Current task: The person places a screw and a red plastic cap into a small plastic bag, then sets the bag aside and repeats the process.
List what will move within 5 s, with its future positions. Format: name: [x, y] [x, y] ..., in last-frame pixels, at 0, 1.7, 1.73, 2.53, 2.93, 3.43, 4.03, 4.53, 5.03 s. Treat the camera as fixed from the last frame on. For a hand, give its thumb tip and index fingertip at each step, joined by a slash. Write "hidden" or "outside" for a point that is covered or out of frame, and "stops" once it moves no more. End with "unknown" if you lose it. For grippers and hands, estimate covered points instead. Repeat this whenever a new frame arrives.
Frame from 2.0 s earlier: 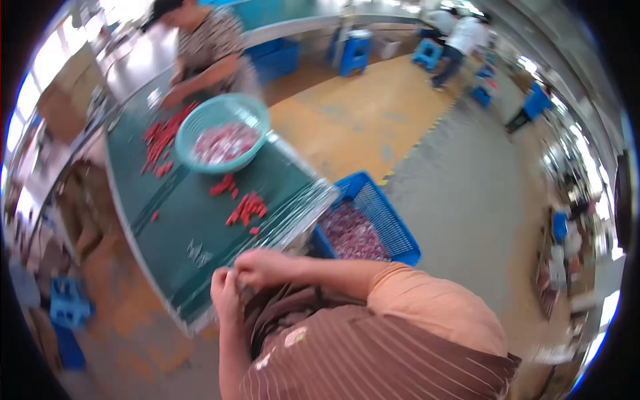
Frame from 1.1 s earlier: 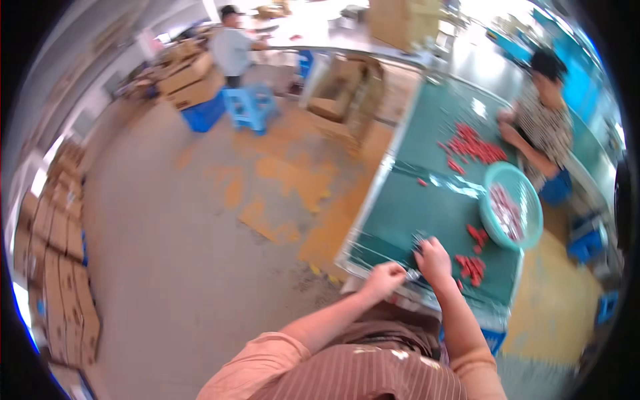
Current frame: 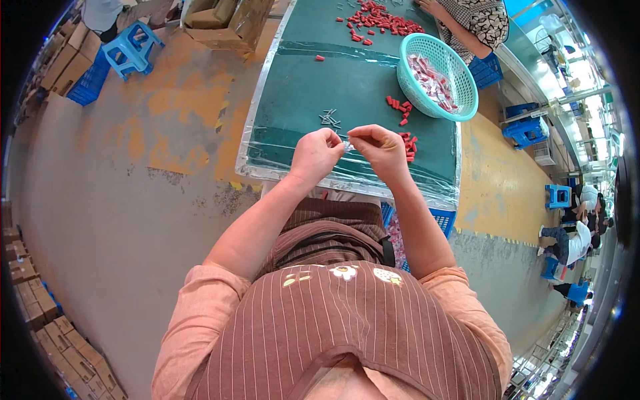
small clear plastic bag: [346, 145] [326, 159] [329, 158] [306, 169] [319, 164] [335, 158] stops
red plastic cap: hidden hidden hidden hidden [313, 156] [333, 157] [341, 161] [342, 156] [343, 151]
left hand: [342, 147]/[336, 147] [326, 155]/[325, 160] [327, 156]/[325, 161] [306, 160]/[304, 162] [308, 158]/[305, 162] [335, 154]/[329, 158] [339, 155]/[337, 159] stops
right hand: [353, 142]/[352, 136] [387, 163]/[386, 153] [391, 162]/[390, 153] [366, 134]/[366, 133] [316, 169]/[315, 161] [348, 157]/[343, 153] [345, 157]/[343, 156] [347, 156]/[347, 156] [349, 157]/[347, 149]

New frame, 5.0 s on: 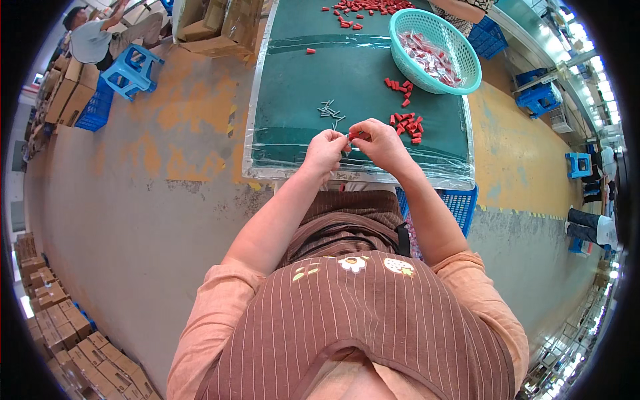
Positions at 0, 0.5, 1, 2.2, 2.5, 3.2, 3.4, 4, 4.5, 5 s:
small clear plastic bag: [347, 143] [351, 140] [355, 138] [360, 147] [355, 143] [358, 147] [360, 141] [363, 143] [369, 168] hidden
red plastic cap: [351, 136] [354, 135] [356, 136] [363, 153] [362, 152] [359, 150] [361, 143] [363, 145] hidden hidden
left hand: [349, 137]/[346, 141] [354, 136]/[347, 141] [353, 137]/[351, 140] [352, 142]/[351, 142] [357, 148]/[355, 145] [361, 144]/[357, 149] [357, 142]/[355, 143] [357, 140]/[358, 140] [363, 161]/[361, 162] [377, 129]/[392, 141]
right hand: [357, 142]/[354, 134] [361, 136]/[360, 131] [364, 137]/[361, 136] [366, 144]/[365, 141] [358, 144]/[361, 142] [368, 141]/[367, 141] [371, 141]/[370, 140] [368, 142]/[368, 141] [382, 175]/[384, 171] [424, 180]/[426, 171]

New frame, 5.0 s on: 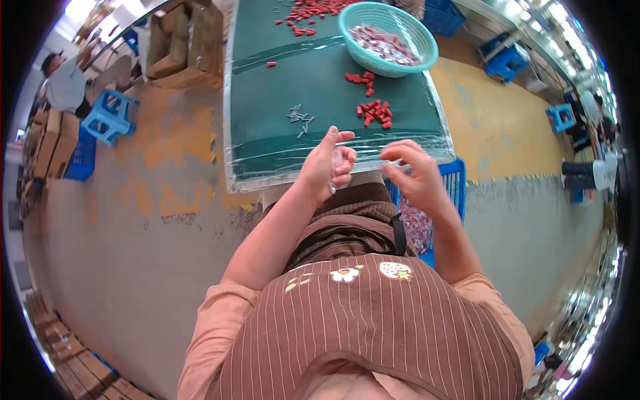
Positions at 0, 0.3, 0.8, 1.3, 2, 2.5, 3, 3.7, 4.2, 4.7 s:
left hand: [330, 129]/[350, 137] [319, 139]/[328, 137] [320, 141]/[329, 141] [326, 154]/[325, 158] [312, 152]/[311, 156] [321, 151]/[327, 152] [320, 151]/[323, 164] [316, 163]/[320, 163] [305, 147]/[312, 160] [319, 152]/[324, 153]
right hand: [387, 167]/[387, 157] [323, 162]/[323, 152] [329, 144]/[329, 145] [328, 161]/[332, 161] [323, 154]/[322, 156] [326, 153]/[326, 146] [337, 140]/[336, 142] [340, 140]/[339, 140] stops

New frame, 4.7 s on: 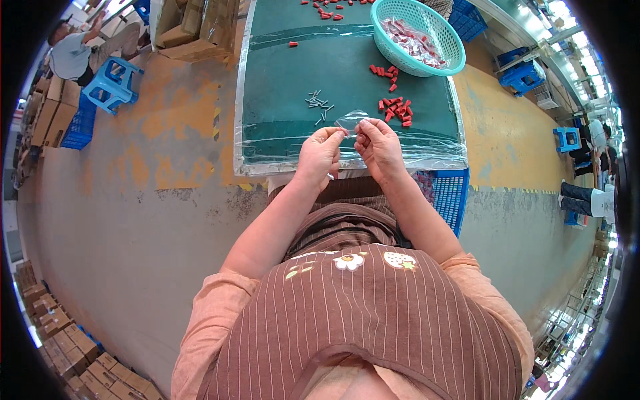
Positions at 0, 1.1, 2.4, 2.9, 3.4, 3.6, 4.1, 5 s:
small clear plastic bag: [351, 123] [343, 143] [299, 136] [300, 132] [310, 128] [310, 126] [319, 128] [325, 129]
small metal screw: hidden hidden hidden hidden hidden [305, 119] [319, 124] [324, 125]
left hand: [342, 132]/[345, 134] [345, 145]/[341, 151] [289, 138]/[292, 144] [290, 135]/[294, 144] [301, 129]/[303, 138] [313, 129]/[314, 135] [315, 124]/[316, 132] [323, 127]/[322, 135]
right hand: [364, 123]/[365, 123] [349, 140]/[348, 140] [337, 98]/[338, 95] [338, 107]/[337, 106] [336, 111]/[336, 107] [312, 124]/[314, 120] [328, 127]/[325, 119] [330, 127]/[329, 129]

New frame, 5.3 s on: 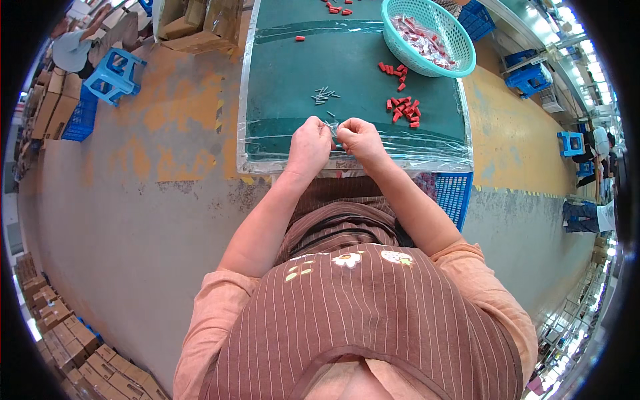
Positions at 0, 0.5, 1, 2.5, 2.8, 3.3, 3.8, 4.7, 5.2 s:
small clear plastic bag: [333, 132] [330, 129] [308, 118] [310, 139] [316, 135] [325, 133] [328, 133] stops
left hand: [327, 127]/[326, 134] [320, 126]/[320, 134] [295, 116]/[297, 125] [303, 139]/[304, 141] [312, 135]/[311, 137] [319, 131]/[319, 133] [319, 133]/[317, 135] [319, 134]/[320, 137] [322, 136]/[323, 139]
right hand: [337, 133]/[336, 134] [341, 131]/[338, 135] [324, 122]/[324, 114] [340, 124]/[340, 122] [325, 131]/[324, 125] [338, 135]/[334, 125] [399, 109]/[397, 105] [380, 99]/[383, 92] [392, 98]/[393, 94]

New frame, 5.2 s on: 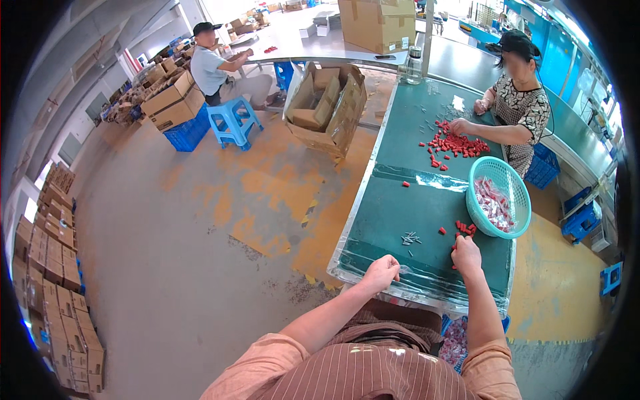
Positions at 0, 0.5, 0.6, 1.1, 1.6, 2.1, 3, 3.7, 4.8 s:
small clear plastic bag: [404, 270] [408, 259] [409, 263] [411, 270] [414, 272] [417, 272] [416, 272] [417, 271] hidden
red plastic cap: hidden [414, 249] [412, 257] [416, 266] [414, 271] [418, 270] [418, 275] [417, 275] hidden
left hand: [398, 268]/[398, 270] [402, 257]/[401, 260] [407, 258]/[406, 263] [411, 265]/[407, 268] [413, 267]/[411, 269] [417, 269]/[419, 271] [414, 267]/[414, 270] [415, 266]/[415, 267] [438, 299]/[445, 278]
right hand: [459, 250]/[460, 246] [418, 250]/[419, 244] [413, 257]/[415, 251] [422, 271]/[424, 267] [420, 276]/[420, 275] [420, 272]/[422, 269] [423, 268]/[423, 267] [425, 271]/[425, 271] [453, 314]/[456, 307]

